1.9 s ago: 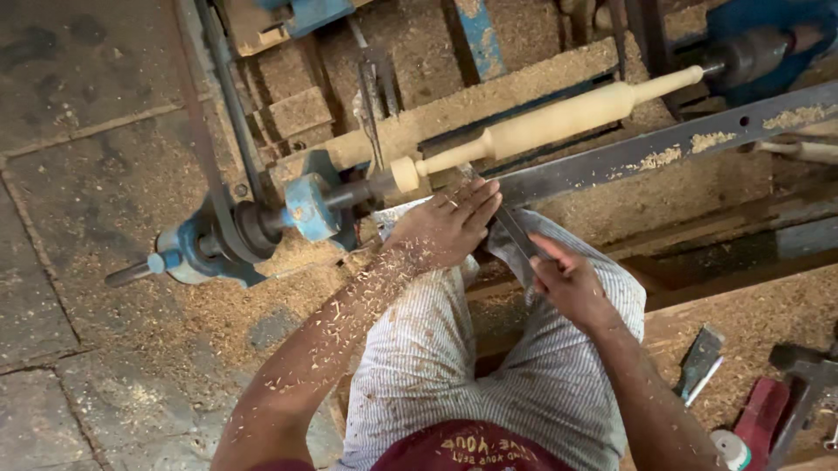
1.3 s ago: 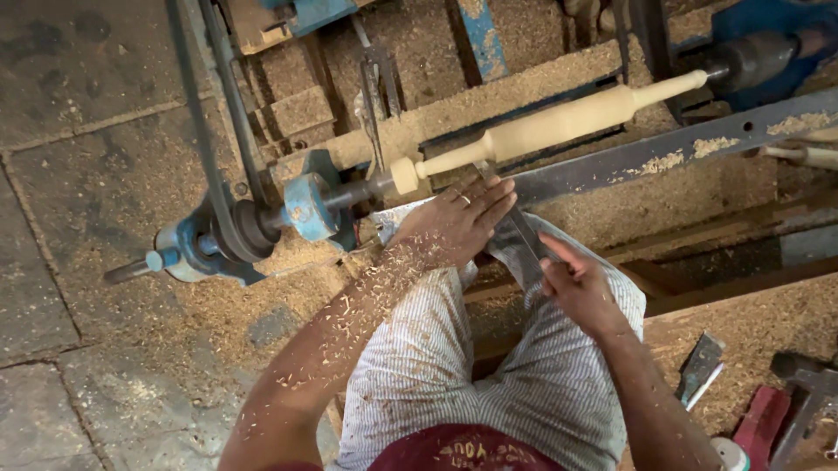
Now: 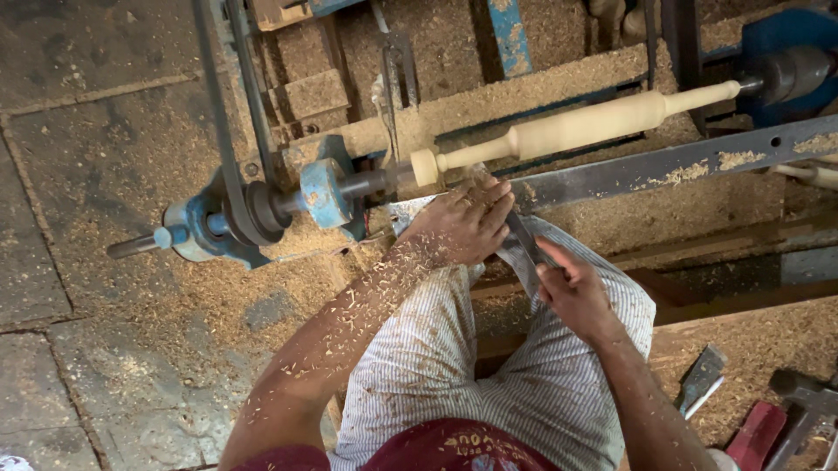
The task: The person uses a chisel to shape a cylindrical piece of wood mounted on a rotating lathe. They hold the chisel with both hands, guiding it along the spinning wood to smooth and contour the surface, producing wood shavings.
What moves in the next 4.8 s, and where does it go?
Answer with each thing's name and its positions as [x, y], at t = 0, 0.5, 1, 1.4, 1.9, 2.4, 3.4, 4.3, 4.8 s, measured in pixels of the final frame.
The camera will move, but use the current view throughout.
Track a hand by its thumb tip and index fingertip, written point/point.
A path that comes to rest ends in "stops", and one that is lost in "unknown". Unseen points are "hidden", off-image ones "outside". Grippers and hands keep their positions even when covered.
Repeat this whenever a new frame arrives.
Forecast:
flat steel chisel: [522, 235] [519, 239] [515, 245] [516, 231] [652, 298] [633, 361] [624, 386] stops
long dark turning chisel: hidden hidden hidden hidden hidden hidden [620, 377] [492, 260] [483, 257]
left hand: [507, 239]/[503, 203] [507, 238]/[500, 201] [504, 226]/[493, 206] [477, 187]/[475, 181] [489, 161]/[478, 159] [452, 243]/[411, 194] [507, 276]/[506, 253] [484, 225]/[523, 202] [491, 224]/[511, 192]
right hand: [540, 273]/[536, 242] [537, 275]/[532, 243] [527, 274]/[522, 242] [548, 271]/[551, 244] [656, 340]/[661, 319] [613, 382]/[619, 379] [599, 415]/[613, 407] [484, 292]/[500, 261] [470, 285]/[491, 254]

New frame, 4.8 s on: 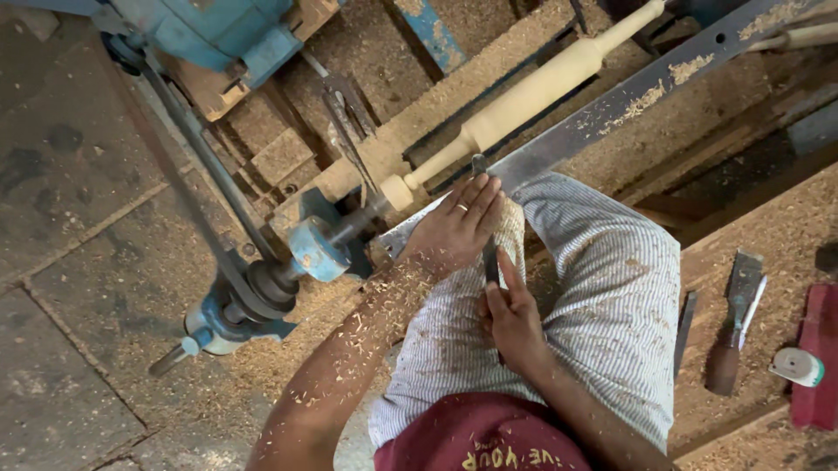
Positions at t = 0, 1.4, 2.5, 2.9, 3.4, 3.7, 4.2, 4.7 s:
long dark turning chisel: [491, 259] [488, 258] [507, 245] [501, 252] [490, 257] [503, 250] [508, 241] [493, 258]
left hand: [487, 228]/[495, 192] [488, 221]/[494, 189] [488, 217]/[490, 192] [483, 224]/[487, 192] [475, 226]/[483, 194] [480, 224]/[481, 198] [478, 222]/[475, 197] [478, 222]/[488, 194]
right hand: [488, 289]/[499, 252] [487, 287]/[497, 250] [523, 279]/[518, 237] [510, 284]/[509, 247] [495, 285]/[496, 247] [516, 284]/[511, 241] [531, 269]/[518, 233] [497, 289]/[499, 249]

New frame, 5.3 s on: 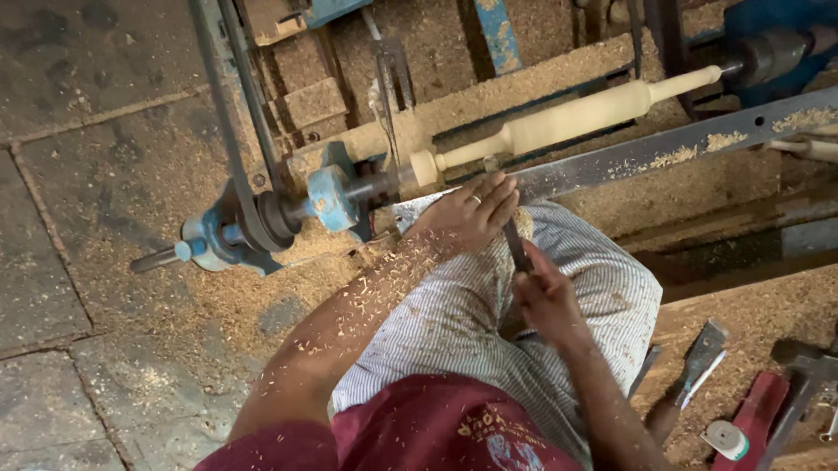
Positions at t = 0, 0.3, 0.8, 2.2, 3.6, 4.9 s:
long dark turning chisel: [516, 246] [515, 243] [506, 250] [507, 251] [494, 249] [671, 366]
left hand: [500, 214]/[513, 191] [508, 216]/[512, 188] [499, 220]/[521, 187] [496, 216]/[503, 199] [479, 223]/[505, 194] [514, 104]/[495, 90]
right hand: [522, 281]/[527, 244] [526, 277]/[527, 238] [500, 279]/[509, 243] [515, 284]/[517, 247] [495, 277]/[499, 245] [665, 395]/[677, 396]

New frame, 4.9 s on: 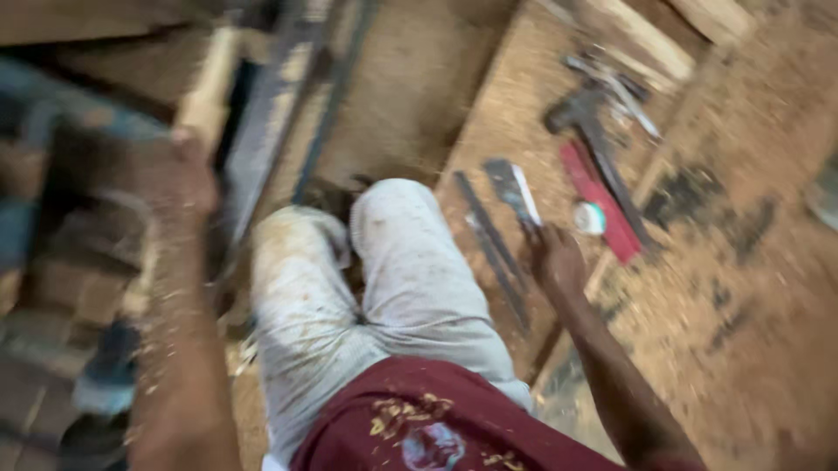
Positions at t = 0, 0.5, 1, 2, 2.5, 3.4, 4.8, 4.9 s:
long dark turning chisel: [490, 229] [490, 229] [434, 159] [458, 200] [301, 169] [301, 152] [292, 145] [292, 150]
left hand: [190, 146]/[176, 147] [211, 185]/[176, 170] [133, 147]/[93, 138] [236, 140]/[213, 130] [296, 179]/[298, 137] [296, 173]/[293, 131] [290, 163]/[280, 130] [290, 162]/[279, 130]
right hand: [530, 239]/[538, 232] [507, 245]/[512, 240] [466, 223]/[463, 211] [487, 241]/[483, 242] [361, 201]/[359, 205] [366, 188]/[350, 165] [372, 168]/[352, 148] [366, 171]/[349, 150]

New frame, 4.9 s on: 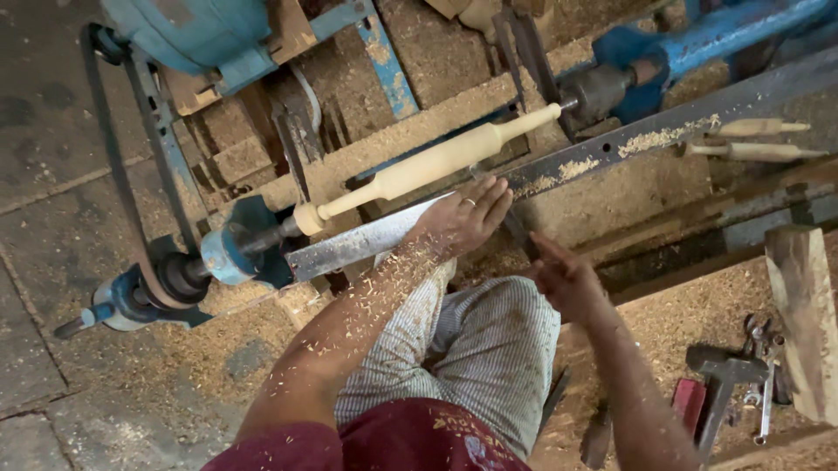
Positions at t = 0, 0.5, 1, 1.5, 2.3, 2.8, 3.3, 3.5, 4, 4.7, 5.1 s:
long dark turning chisel: [520, 232] [504, 240] [507, 239] [495, 244] [500, 238] [488, 246] [488, 244] [497, 239] [489, 242] [470, 251] [482, 246]
left hand: [490, 216]/[505, 189] [486, 220]/[510, 189] [475, 230]/[494, 200] [470, 226]/[496, 196] [467, 225]/[487, 198] [458, 224]/[486, 196] [467, 226]/[483, 196] [469, 225]/[482, 197] [464, 225]/[478, 196] [445, 229]/[467, 204] [449, 227]/[465, 204]
right hand: [540, 266]/[536, 236] [503, 273]/[511, 245] [523, 277]/[520, 244] [503, 277]/[507, 250] [518, 276]/[516, 241] [495, 277]/[497, 251] [497, 280]/[499, 250] [516, 276]/[511, 243] [503, 275]/[503, 247] [477, 286]/[478, 258] [502, 278]/[498, 249]

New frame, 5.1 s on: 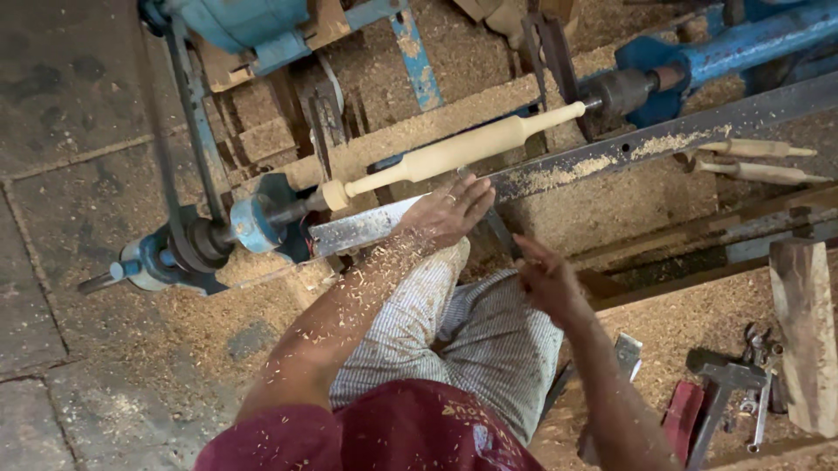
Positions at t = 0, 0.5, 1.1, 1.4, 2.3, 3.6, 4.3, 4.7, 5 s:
long dark turning chisel: [500, 233] [486, 239] [502, 232] [493, 238] [489, 235] [487, 236] [488, 233] [467, 239] [475, 235]
left hand: [469, 213]/[487, 191] [462, 208]/[491, 191] [468, 208]/[489, 193] [469, 208]/[490, 186] [456, 217]/[474, 195] [466, 214]/[485, 186] [463, 210]/[488, 183] [445, 217]/[462, 193] [444, 215]/[460, 194]
right hand: [518, 265]/[514, 237] [488, 270]/[494, 245] [523, 265]/[518, 238] [501, 269]/[503, 244] [503, 265]/[500, 236] [492, 263]/[496, 236] [489, 261]/[496, 235] [473, 266]/[474, 240] [486, 263]/[483, 237]

